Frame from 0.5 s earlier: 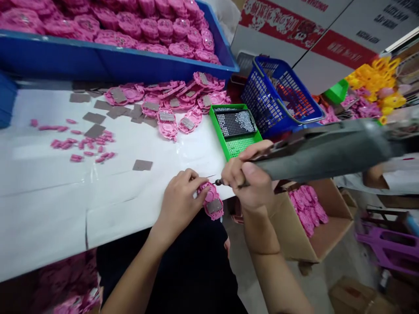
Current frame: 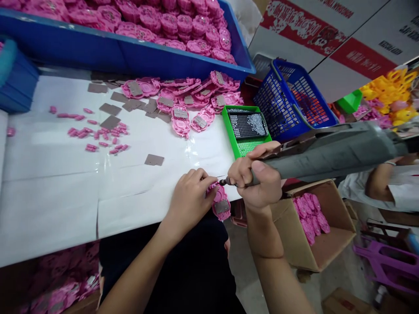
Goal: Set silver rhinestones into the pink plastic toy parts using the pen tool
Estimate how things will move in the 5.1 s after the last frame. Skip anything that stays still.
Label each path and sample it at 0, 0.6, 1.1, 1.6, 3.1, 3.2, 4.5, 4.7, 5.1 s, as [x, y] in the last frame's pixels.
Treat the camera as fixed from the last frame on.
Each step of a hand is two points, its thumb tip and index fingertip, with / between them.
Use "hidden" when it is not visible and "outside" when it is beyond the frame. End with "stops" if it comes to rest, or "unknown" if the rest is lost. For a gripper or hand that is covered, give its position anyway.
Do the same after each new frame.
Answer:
grey electric pen tool: [314, 155] [319, 163] [318, 165] [315, 167] [400, 177] [399, 181] [381, 142] [354, 130] [333, 122]
pink plastic toy part: [220, 201] [220, 202] [217, 201] [211, 201] [208, 193] [210, 203] hidden hidden hidden
left hand: [213, 185]/[217, 183] [215, 185]/[218, 183] [216, 183]/[218, 183] [215, 182]/[218, 184] [216, 192]/[213, 188] [216, 201]/[219, 194] [112, 312]/[118, 305] unknown
right hand: [256, 158]/[256, 157] [263, 159]/[265, 160] [263, 160]/[264, 160] [263, 159]/[262, 160] [346, 166]/[342, 165] [343, 170]/[338, 167] [334, 137]/[329, 141] [317, 123]/[312, 129] [298, 120]/[296, 124]

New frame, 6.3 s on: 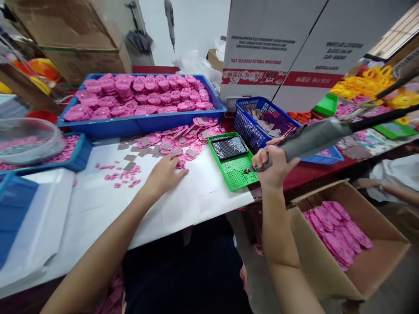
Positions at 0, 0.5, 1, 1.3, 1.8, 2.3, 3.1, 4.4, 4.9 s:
grey electric pen tool: [304, 143] [309, 164] [301, 168] [301, 170] [293, 170] [296, 170] [293, 168] [266, 162] [260, 161]
pink plastic toy part: [178, 158] [189, 187] [191, 189] [191, 189] [194, 193] [193, 199] [193, 199] [212, 204] [216, 202]
pink plastic toy part: [166, 147] [172, 172] [173, 176] [164, 175] [158, 175] stops
left hand: [186, 168]/[179, 166] [201, 196]/[197, 196] [178, 189]/[179, 177] [164, 187]/[167, 179] [201, 196]/[203, 195] [198, 199]/[201, 193] [194, 204]/[200, 197] [218, 203]/[218, 192] [222, 201]/[219, 188]
right hand: [268, 143]/[271, 146] [269, 165]/[271, 164] [274, 167]/[274, 166] [273, 168]/[271, 168] [271, 168]/[270, 169] [271, 166]/[272, 168] [269, 165]/[270, 167] [233, 167]/[238, 168] [226, 170]/[232, 170]

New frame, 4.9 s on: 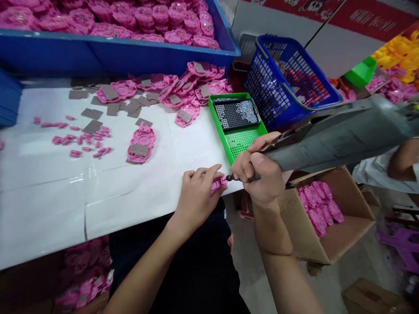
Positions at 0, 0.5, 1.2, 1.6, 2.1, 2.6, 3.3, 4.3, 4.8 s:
grey electric pen tool: [321, 142] [294, 138] [346, 102] [344, 106] [342, 111] [340, 148] [379, 136] [344, 90] [316, 91]
pink plastic toy part: [217, 183] [218, 183] [225, 193] [223, 199] [225, 197] [224, 197] [219, 196] hidden hidden
left hand: [225, 183]/[223, 168] [223, 182]/[222, 167] [220, 180]/[217, 176] [220, 181]/[223, 178] [223, 181]/[229, 171] [222, 180]/[229, 170] [219, 180]/[226, 174] unknown
right hand: [250, 151]/[255, 150] [237, 158]/[240, 154] [301, 102]/[298, 111] [295, 110]/[295, 119] [299, 107]/[295, 123] [269, 150]/[268, 153] [325, 123]/[313, 130] [311, 87]/[293, 107] [287, 89]/[278, 108]

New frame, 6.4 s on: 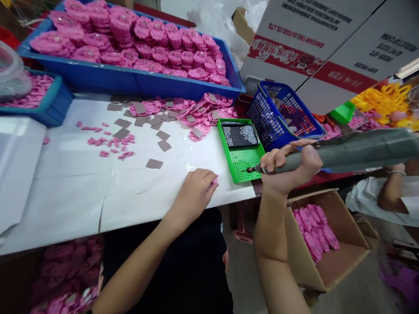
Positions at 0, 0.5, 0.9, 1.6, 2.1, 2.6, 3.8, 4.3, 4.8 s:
grey electric pen tool: [340, 153] [288, 159] [261, 143] [312, 132] [311, 131] [305, 167] [294, 170] [282, 165] [295, 167]
left hand: [217, 183]/[218, 180] [219, 186]/[221, 183] [219, 186]/[219, 183] [219, 189]/[221, 188] [219, 189]/[220, 188] [220, 187]/[219, 187] [218, 187]/[219, 184] [216, 190]/[219, 187] [219, 190]/[222, 187]
right hand: [304, 141]/[292, 145] [252, 154]/[248, 155] [232, 148]/[232, 151] [290, 126]/[280, 137] [292, 127]/[282, 137] [272, 162]/[263, 162] [258, 162]/[253, 162] [242, 161]/[242, 164] [257, 160]/[253, 161]

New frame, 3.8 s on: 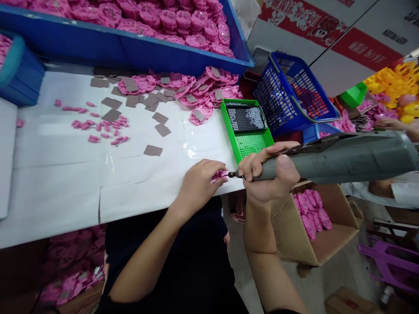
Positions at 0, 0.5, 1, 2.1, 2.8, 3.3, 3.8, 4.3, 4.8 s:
grey electric pen tool: [327, 160] [309, 154] [327, 156] [354, 161] [341, 159] [322, 153] [293, 146] [404, 165] [405, 167]
pink plastic toy part: [219, 175] [220, 179] [219, 180] [222, 171] [220, 171] [221, 176] [219, 177] [105, 268] hidden
left hand: [225, 177]/[226, 174] [223, 180]/[226, 176] [226, 179]/[229, 176] [226, 178]/[230, 174] [228, 178]/[227, 178] [224, 183]/[228, 167] [224, 180]/[225, 176] [120, 278]/[134, 267] [137, 241]/[151, 219]
right hand: [280, 150]/[272, 150] [260, 149]/[257, 153] [279, 148]/[271, 149] [302, 150]/[292, 149] [292, 149]/[283, 149] [277, 145]/[270, 147] [248, 150]/[247, 149] [355, 159]/[342, 154] unknown

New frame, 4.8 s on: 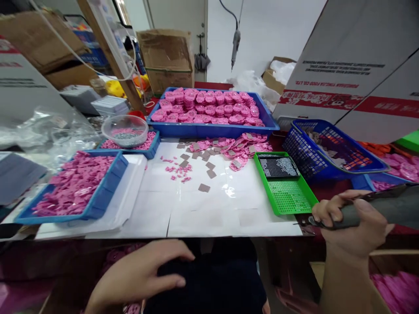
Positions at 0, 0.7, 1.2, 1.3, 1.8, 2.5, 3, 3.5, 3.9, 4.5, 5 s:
grey electric pen tool: [416, 222] outside [373, 184] [362, 178] [351, 173] [370, 181] [335, 208] [326, 205] [305, 195] [349, 168] [340, 166]
pink plastic toy part: [198, 146] [201, 148] [254, 228] [255, 230] [256, 226] [254, 225] [253, 227] [252, 226] [252, 225] stops
left hand: [180, 267]/[190, 250] [208, 149]/[205, 144] [250, 234]/[259, 227] [252, 239]/[261, 231] [256, 231]/[259, 226] [257, 229]/[258, 225] stops

